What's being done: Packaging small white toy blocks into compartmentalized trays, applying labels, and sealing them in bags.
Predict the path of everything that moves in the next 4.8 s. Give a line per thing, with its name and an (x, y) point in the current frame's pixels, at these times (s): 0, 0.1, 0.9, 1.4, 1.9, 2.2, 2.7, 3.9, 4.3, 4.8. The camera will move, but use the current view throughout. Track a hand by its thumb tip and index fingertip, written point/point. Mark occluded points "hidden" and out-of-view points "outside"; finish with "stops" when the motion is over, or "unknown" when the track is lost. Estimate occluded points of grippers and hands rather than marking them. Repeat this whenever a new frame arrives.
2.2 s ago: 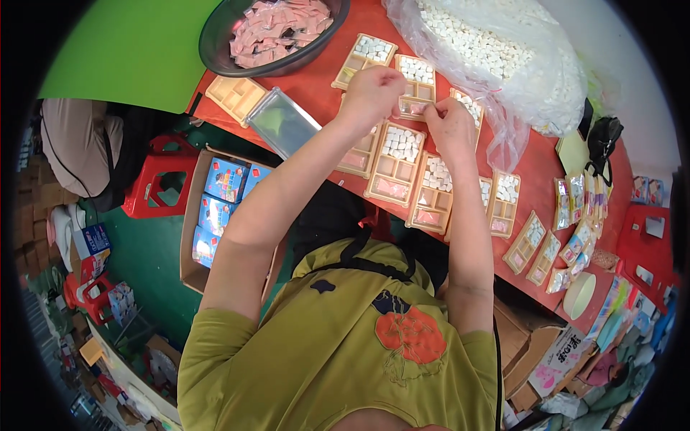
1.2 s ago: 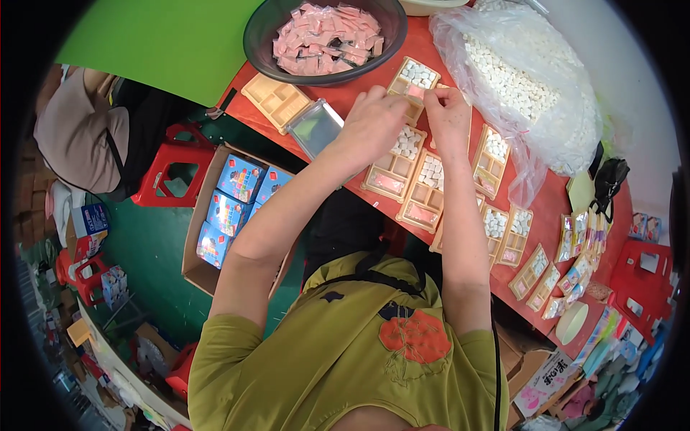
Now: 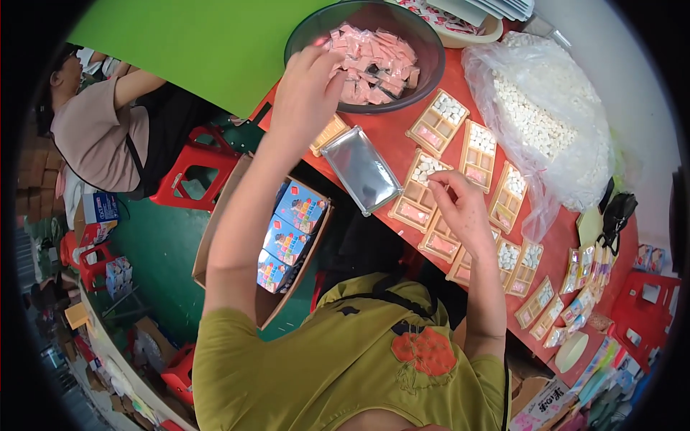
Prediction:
dark basin of pink packets: (364, 56) (360, 55) (358, 59) (362, 63) (344, 68) stops
bunch of strawberry sachets: hidden hidden hidden hidden hidden (409, 21) outside (403, 212) (376, 226) (398, 240)
strawberry sachet: hidden hidden hidden hidden hidden hidden hidden (474, 219) (406, 205) (413, 212)
left hand: (343, 80)/(339, 58) (360, 71)/(353, 37) (346, 43)/(336, 36) (373, 30)/(359, 27) (430, 37)/(416, 10) (413, 27)/(416, 15) outside (422, 217)/(418, 205) (393, 224)/(389, 216) (417, 236)/(414, 232)
right hand: (433, 185)/(434, 180) (446, 183)/(446, 179) (577, 236)/(575, 229) (544, 247)/(541, 244) (541, 254)/(539, 250) (539, 254)/(536, 251) (536, 252)/(533, 247) (480, 227)/(476, 223) (420, 206)/(420, 200) (435, 232)/(435, 226)

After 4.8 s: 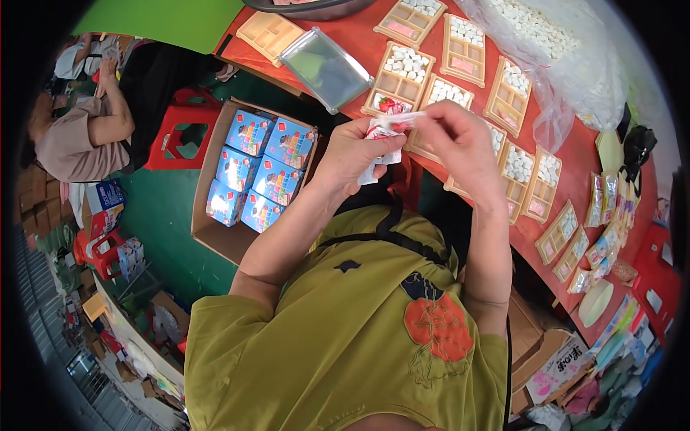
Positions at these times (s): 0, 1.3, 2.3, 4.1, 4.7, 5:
bunch of strawberry sachets: (379, 142) (390, 153) (406, 169) (456, 204) (467, 211) (471, 214)
strawberry sachet: (405, 117) (437, 145) (430, 140) stops
strawberry sachet: hidden hidden (412, 155) (471, 180) stops
left hand: (402, 136)/(399, 133) (411, 149)/(408, 145) (427, 169)/(430, 164) (474, 208)/(474, 203) (486, 219)/(485, 216) (488, 222)/(488, 219)
right hand: (420, 125)/(420, 119) (448, 154)/(450, 142) (430, 166)/(434, 156) (521, 219)/(522, 216) (513, 223)/(510, 213) (502, 218)/(505, 208)

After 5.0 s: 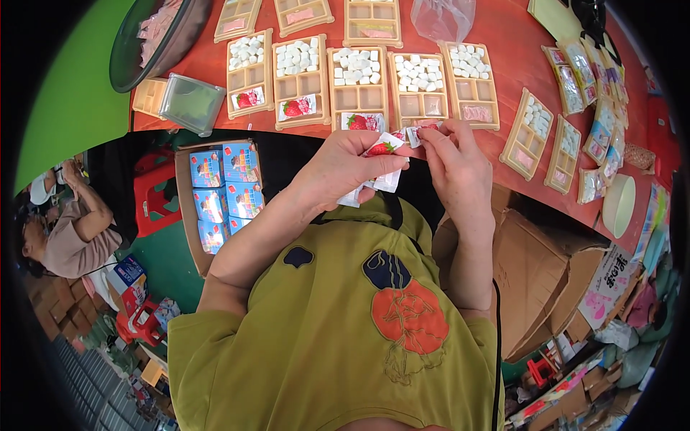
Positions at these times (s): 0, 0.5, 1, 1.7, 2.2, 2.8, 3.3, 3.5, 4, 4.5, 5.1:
bunch of strawberry sachets: (381, 159) (406, 170) (413, 158) (421, 151) (439, 170) (469, 175) (500, 167) (498, 176) (535, 180) (521, 179) (502, 170)
strawberry sachet: hidden (427, 143) (495, 136) (473, 112) (479, 113) stops
strawberry sachet: hidden hidden hidden hidden (469, 146) (525, 162) stops
strawberry sachet: hidden hidden hidden hidden hidden hidden (516, 165) (516, 177) (534, 181) (552, 172) (559, 179)
left hand: (404, 159)/(409, 156) (419, 177)/(427, 170) (436, 160)/(440, 152) (445, 152)/(447, 147) (468, 164)/(466, 164) (497, 164)/(497, 158) (520, 142)/(526, 139) (530, 163)/(523, 162) (526, 182)/(537, 177) (525, 184)/(541, 173) (545, 145)/(535, 129)
right hand: (433, 145)/(429, 133) (433, 149)/(429, 148) (505, 138)/(505, 141) (487, 129)/(487, 116) (496, 145)/(492, 140) (534, 165)/(535, 169) (524, 170)/(518, 170) (527, 178)/(522, 177) (546, 185)/(541, 171) (561, 180)/(565, 176) (530, 177)/(530, 165)

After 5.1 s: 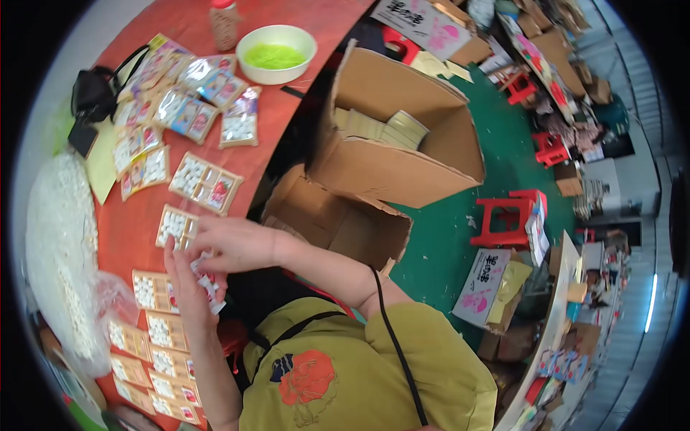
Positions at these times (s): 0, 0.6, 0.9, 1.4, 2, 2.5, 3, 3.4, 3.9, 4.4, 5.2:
bunch of strawberry sachets: (207, 284) (206, 277) (197, 315) (189, 384) (191, 408) (187, 396) hidden hidden hidden hidden hidden
strawberry sachet: (201, 264) (203, 249) (193, 172) (128, 275) (146, 345) (146, 339) (140, 364) stops
strawberry sachet: hidden hidden hidden hidden hidden hidden (174, 408) (162, 415) (136, 380) (142, 386) (137, 400)
left hand: (174, 252)/(177, 235) (198, 258)/(210, 261) (172, 274)/(188, 274) (157, 366)/(161, 357) (160, 397)/(162, 389) (155, 383)/(157, 376) (148, 400)/(149, 388) (149, 419)/(143, 399) (148, 397)/(143, 390) (164, 408)/(160, 405) (115, 418)/(112, 418)
right hand: (203, 267)/(197, 259) (200, 235)/(203, 234) (195, 159)/(198, 160) (125, 263)/(128, 261) (136, 333)/(131, 327) (139, 328)/(136, 321) (142, 364)/(136, 362) (166, 397)/(161, 405) (129, 367)/(131, 361) (137, 371)/(134, 365) (131, 391)/(127, 386)

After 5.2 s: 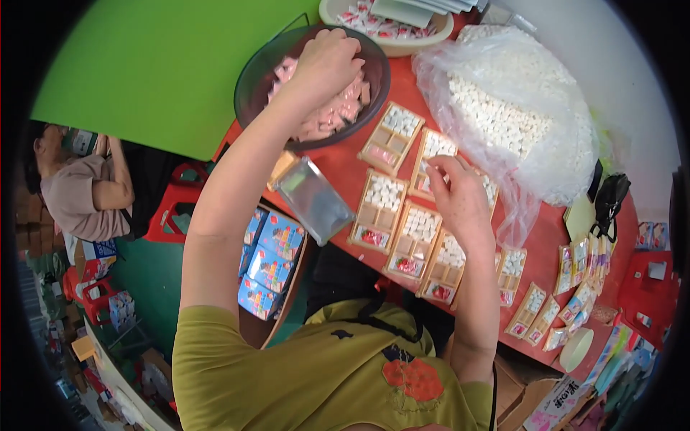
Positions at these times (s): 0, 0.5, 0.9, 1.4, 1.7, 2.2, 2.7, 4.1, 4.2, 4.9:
strawberry sachet: hidden hidden hidden (431, 128) (408, 146) (387, 153) (381, 155) stops
left hand: (354, 60)/(351, 53) (406, 47)/(387, 39) (382, 38)/(375, 34) (421, 122)/(407, 133) (390, 156)/(381, 153) (379, 189)/(389, 165) (372, 181)/(381, 168) (298, 228)/(297, 219) (300, 227)/(298, 219) (295, 231)/(290, 223)
right hand: (435, 175)/(439, 168) (473, 214)/(475, 208) (466, 200)/(466, 194) (433, 132)/(430, 121) (420, 148)/(413, 152) (398, 154)/(402, 155) (453, 187)/(453, 177) (329, 244)/(322, 227) (332, 244)/(325, 227) (394, 184)/(398, 182)

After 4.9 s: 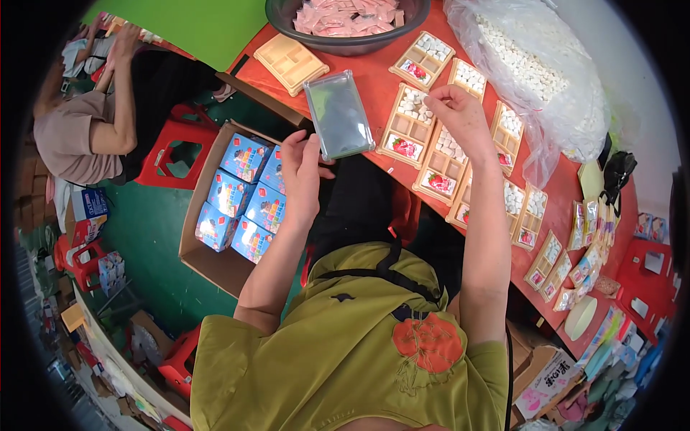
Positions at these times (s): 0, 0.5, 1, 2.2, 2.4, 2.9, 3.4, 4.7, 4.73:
stack of clear plastic bags: (339, 115) (340, 111) (340, 111) (340, 111) (340, 111) (344, 112) (344, 132) (343, 162) (343, 162)
small white block: hidden hidden (428, 98) (447, 105) (546, 75) hidden hidden hidden hidden
left hand: (317, 138)/(309, 134) (425, 118)/(420, 104) (408, 102)/(411, 92) (417, 125)/(407, 92) (328, 110)/(320, 99) (334, 135)/(326, 135) (328, 161)/(331, 150) (336, 198)/(355, 156) (336, 195)/(355, 156)
right hand: (428, 100)/(431, 100) (429, 97)/(429, 101) (434, 93)/(431, 96) (454, 108)/(452, 96) (544, 72)/(550, 66) (390, 123)/(405, 99) (344, 193)/(339, 176) (352, 198)/(344, 198) (350, 198)/(344, 198)

